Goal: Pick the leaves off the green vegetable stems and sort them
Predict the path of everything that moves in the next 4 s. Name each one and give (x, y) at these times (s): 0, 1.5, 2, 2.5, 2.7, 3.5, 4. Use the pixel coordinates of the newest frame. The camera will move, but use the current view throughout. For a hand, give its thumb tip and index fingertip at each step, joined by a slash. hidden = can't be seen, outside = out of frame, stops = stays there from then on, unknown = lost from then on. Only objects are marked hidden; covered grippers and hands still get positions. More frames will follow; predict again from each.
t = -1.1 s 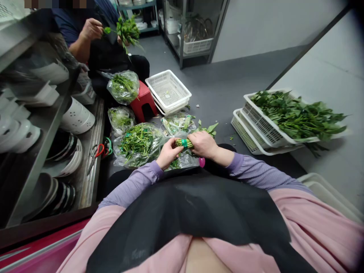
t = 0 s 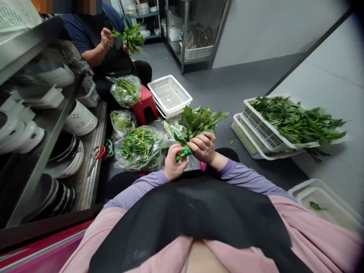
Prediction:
bunch of leafy green vegetable stems: (196, 127) (188, 164) (185, 165) (181, 166) (181, 167) (178, 170) (179, 164)
green tie band: (187, 151) (188, 145) (181, 145) (179, 145) (180, 146) (176, 147) (176, 144)
left hand: (184, 159)/(184, 150) (183, 149)/(184, 138) (174, 146)/(176, 142) (175, 152)/(178, 148) (174, 153)/(178, 148) (171, 151)/(170, 152) (172, 151)/(171, 149)
right hand: (190, 147)/(186, 144) (186, 152)/(185, 157) unknown

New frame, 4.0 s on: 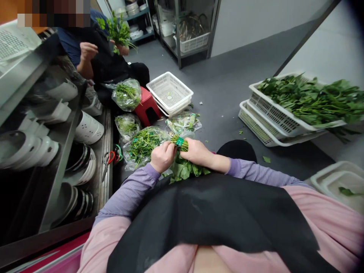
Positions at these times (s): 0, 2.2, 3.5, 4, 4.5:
bunch of leafy green vegetable stems: (185, 162) (184, 148) (157, 155) (158, 157) (151, 154)
left hand: (176, 149)/(175, 147) (159, 128)/(161, 126) (148, 137)/(152, 134) (150, 138)/(153, 136) (136, 134)/(138, 138)
right hand: (181, 152)/(182, 147) (184, 136)/(182, 132) (160, 140)/(162, 139) (160, 139)/(163, 139) unknown

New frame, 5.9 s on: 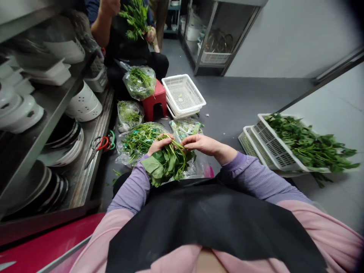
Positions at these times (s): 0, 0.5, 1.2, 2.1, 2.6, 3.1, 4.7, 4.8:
bunch of leafy green vegetable stems: (168, 161) (166, 161) (166, 160) (169, 156) (159, 146) (144, 142) (157, 147) (153, 143)
left hand: (172, 140)/(172, 138) (173, 139)/(173, 138) (167, 137)/(167, 135) (170, 134)/(169, 135) (154, 127)/(151, 126) (139, 120)/(140, 123) (156, 127)/(153, 125) (147, 124)/(142, 120)
right hand: (184, 148)/(180, 148) (181, 147)/(183, 151) (182, 145)/(182, 148) (175, 146)/(175, 148) (178, 130)/(177, 133) (192, 127)/(192, 130) stops

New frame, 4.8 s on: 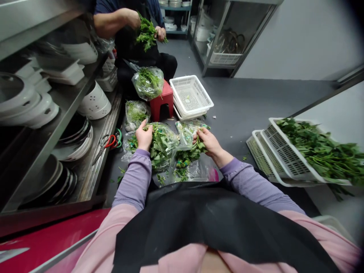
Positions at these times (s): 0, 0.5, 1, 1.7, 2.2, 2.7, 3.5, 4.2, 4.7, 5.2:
bunch of leafy green vegetable stems: (159, 144) (171, 160) (172, 161) (176, 160) (175, 161) (175, 154) (175, 163) stops
left hand: (154, 125)/(149, 121) (170, 134)/(173, 135) (178, 137)/(182, 131) (179, 137)/(181, 134) (179, 138)/(178, 137) (164, 129)/(165, 129) (184, 141)/(184, 141) (179, 137)/(178, 137) (183, 141)/(182, 141) (185, 142)/(182, 143)
right hand: (197, 130)/(199, 133) (176, 145)/(175, 141) (181, 147)/(180, 145) (183, 142)/(186, 144) (184, 145)/(184, 144) (205, 132)/(204, 134) (186, 148)/(185, 149) (194, 146)/(191, 148) (189, 147)/(187, 150) (187, 147)/(185, 148)

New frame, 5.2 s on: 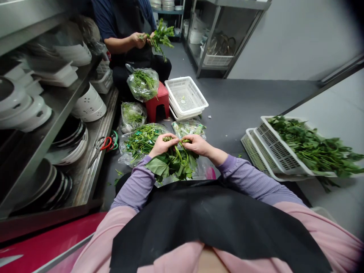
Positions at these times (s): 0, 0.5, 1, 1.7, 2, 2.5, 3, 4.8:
bunch of leafy green vegetable stems: (173, 161) (173, 160) (173, 160) (174, 160) (174, 161) (173, 159) (174, 160) (214, 145)
left hand: (180, 140)/(178, 141) (177, 136)/(176, 137) (180, 139)/(177, 139) (175, 134)/(173, 135) (180, 138)/(177, 139) (172, 132)/(171, 137) (173, 133)/(170, 136) (219, 121)/(214, 122)
right hand: (182, 145)/(181, 146) (189, 143)/(188, 145) (186, 145)/(189, 148) (182, 146)/(178, 148) (180, 146)/(178, 148) (197, 136)/(196, 139) (185, 148)/(185, 151) (278, 130)/(274, 128)

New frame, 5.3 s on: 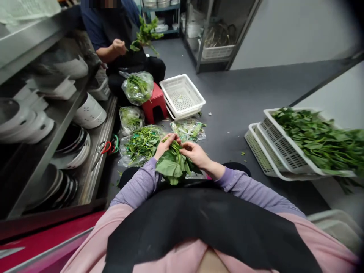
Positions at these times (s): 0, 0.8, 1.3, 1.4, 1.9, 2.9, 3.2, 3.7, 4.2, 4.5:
bunch of leafy green vegetable stems: (175, 162) (157, 167) (153, 168) (151, 168) (141, 157) (149, 167) (151, 161) (152, 166) stops
left hand: (175, 135)/(176, 135) (159, 150)/(163, 145) (156, 146)/(160, 147) (156, 147)/(157, 149) (136, 136)/(139, 133) (150, 146)/(158, 142) (144, 141)/(147, 139) (152, 145)/(155, 142) (157, 150)/(156, 150) (155, 148)/(153, 148)
right hand: (179, 151)/(180, 149) (163, 151)/(165, 149) (162, 152)/(162, 154) (159, 154)/(160, 157) (160, 138)/(162, 139) (152, 149)/(155, 149) (164, 138)/(165, 137) (165, 143)/(168, 143) (159, 154)/(160, 153) (170, 147)/(168, 136)

